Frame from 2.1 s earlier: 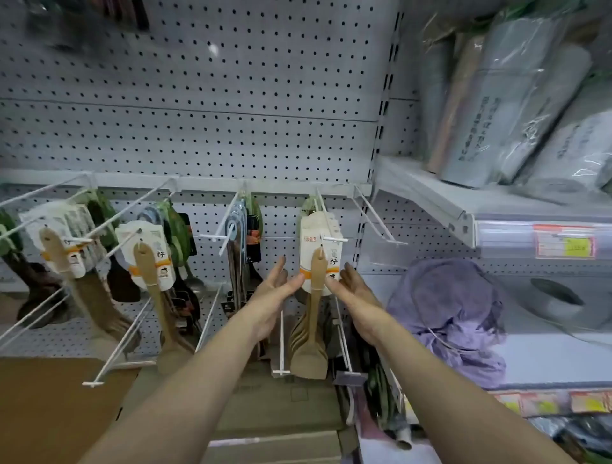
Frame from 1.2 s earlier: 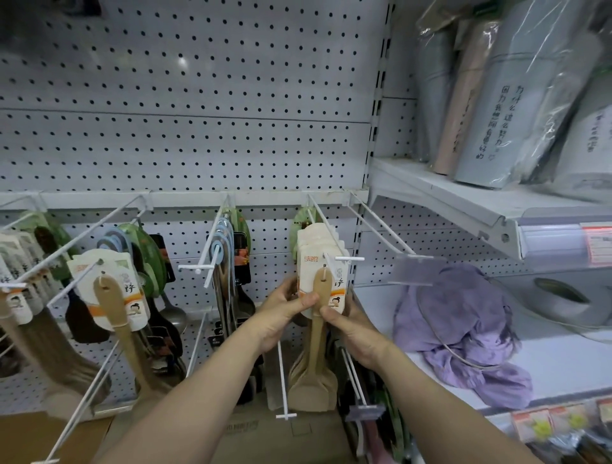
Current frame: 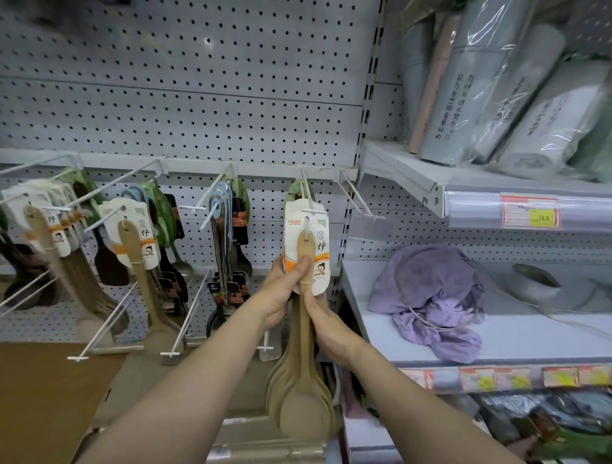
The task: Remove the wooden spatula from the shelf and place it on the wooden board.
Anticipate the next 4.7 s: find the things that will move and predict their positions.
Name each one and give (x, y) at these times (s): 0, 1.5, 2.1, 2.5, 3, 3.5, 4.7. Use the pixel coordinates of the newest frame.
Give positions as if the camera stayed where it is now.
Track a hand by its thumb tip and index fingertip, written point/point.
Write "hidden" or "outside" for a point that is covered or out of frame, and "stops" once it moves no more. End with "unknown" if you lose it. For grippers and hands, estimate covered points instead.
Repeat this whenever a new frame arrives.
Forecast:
bunch of wooden spatulas with white cards: (305, 323) (291, 413) outside outside hidden outside outside
left hand: (312, 261)/(304, 254) (313, 332)/(301, 307) (10, 414)/(32, 389) outside unknown
right hand: (304, 280)/(301, 276) (283, 402)/(287, 368) outside outside unknown

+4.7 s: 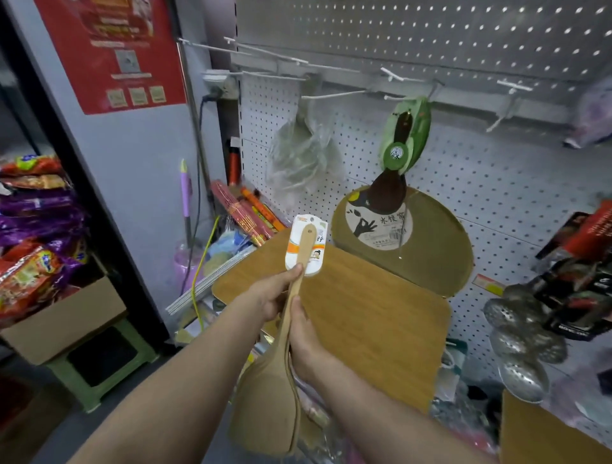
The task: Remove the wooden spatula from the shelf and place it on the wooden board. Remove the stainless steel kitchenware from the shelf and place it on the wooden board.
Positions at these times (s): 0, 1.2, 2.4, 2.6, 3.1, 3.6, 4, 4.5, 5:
bunch of wooden spatulas with white cards: (283, 335) (269, 277) (267, 269) (266, 267) (269, 260) (269, 260) hidden hidden hidden
left hand: (306, 268)/(306, 284) (296, 236)/(296, 249) (286, 228)/(285, 247) (281, 220)/(277, 238) (316, 235)/(310, 240) outside/(556, 454) unknown
right hand: (289, 293)/(281, 299) (283, 242)/(271, 254) (288, 238)/(278, 243) (291, 237)/(291, 243) (332, 254)/(338, 264) outside unknown

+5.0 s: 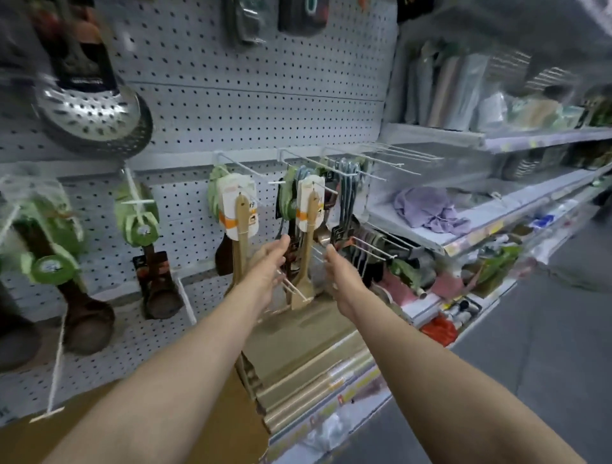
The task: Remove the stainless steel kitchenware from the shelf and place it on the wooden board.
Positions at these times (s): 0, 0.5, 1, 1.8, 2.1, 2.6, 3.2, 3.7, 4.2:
left hand: (291, 236)/(285, 242) (324, 199)/(286, 209) (313, 200)/(281, 204) (327, 213)/(292, 227) (348, 227)/(329, 236) (368, 183)/(323, 189) (360, 186)/(328, 184) (366, 190)/(332, 192) (370, 188)/(338, 192)
right hand: (326, 247)/(320, 255) (332, 205)/(323, 214) (315, 209)/(302, 212) (363, 210)/(333, 218) (379, 210)/(365, 217) (362, 199)/(347, 198) (355, 200)/(335, 201) stops

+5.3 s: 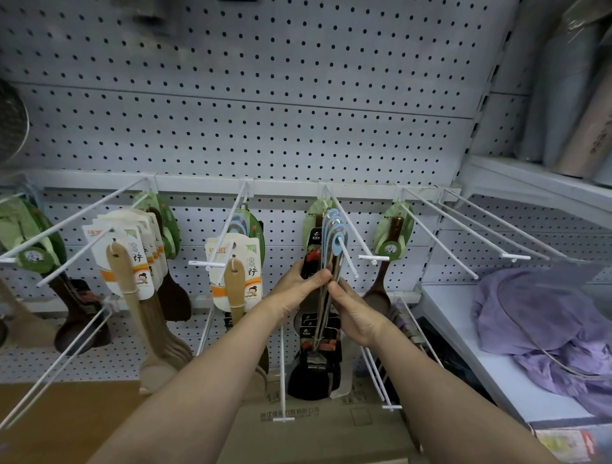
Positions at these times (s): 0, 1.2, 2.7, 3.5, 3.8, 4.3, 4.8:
bunch of steel spatulas with blue handle tips: (322, 306) (328, 337) (328, 346) (336, 347) (334, 348) (336, 352) (326, 325)
left hand: (335, 271)/(323, 258) (347, 284)/(324, 261) (352, 291)/(325, 257) (359, 288)/(331, 258) (362, 282)/(333, 253) (358, 268)/(335, 245) (355, 279)/(328, 250)
right hand: (321, 285)/(315, 276) (330, 290)/(321, 280) (313, 353)/(310, 326) (334, 324)/(314, 318) (336, 324)/(313, 319) (336, 320)/(314, 316) (328, 296)/(317, 293)

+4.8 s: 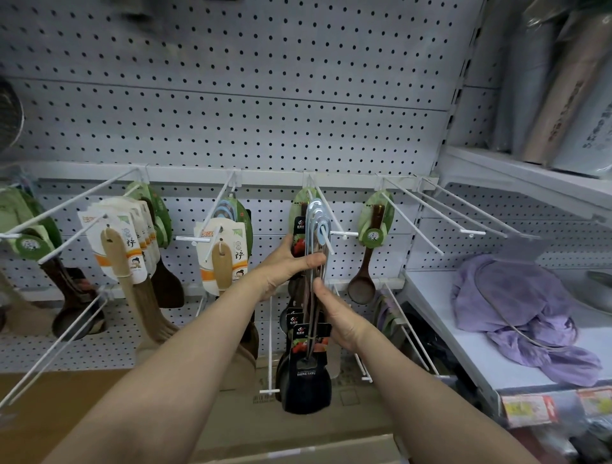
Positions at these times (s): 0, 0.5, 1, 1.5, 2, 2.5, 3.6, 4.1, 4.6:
bunch of steel spatulas with blue handle tips: (311, 306) (313, 300) (315, 316) (330, 385) outside outside (301, 405) (287, 391) (280, 387)
bunch of steel ladles with black cards: (298, 251) (298, 251) (298, 251) (298, 251) (298, 251) (298, 251) (298, 251) (307, 265) (305, 272)
left hand: (334, 259)/(312, 236) (329, 257)/(306, 242) (329, 272)/(320, 254) (349, 310)/(337, 294) (397, 431)/(378, 403) (387, 422)/(358, 395) (322, 307)/(306, 303) (306, 298)/(289, 296) (298, 300)/(290, 301)
right hand: (310, 276)/(303, 277) (316, 272)/(304, 272) (318, 290)/(304, 292) (334, 343)/(312, 334) outside/(335, 454) outside/(323, 459) (329, 256)/(343, 255) (310, 250)/(318, 242) (304, 253)/(307, 248)

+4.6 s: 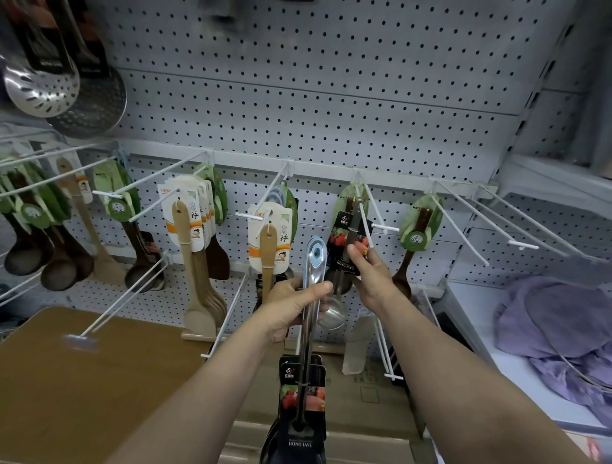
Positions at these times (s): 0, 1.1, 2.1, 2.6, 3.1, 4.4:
bunch of steel spatulas with blue handle tips: (305, 364) (310, 382) outside outside outside outside
bunch of steel ladles with black cards: (341, 265) (350, 299) (341, 443) outside outside outside
left hand: (332, 288)/(324, 289) (340, 300)/(331, 298) outside/(272, 423) outside outside outside
right hand: (343, 245)/(346, 242) (354, 271)/(343, 265) (351, 410)/(334, 376) outside outside outside

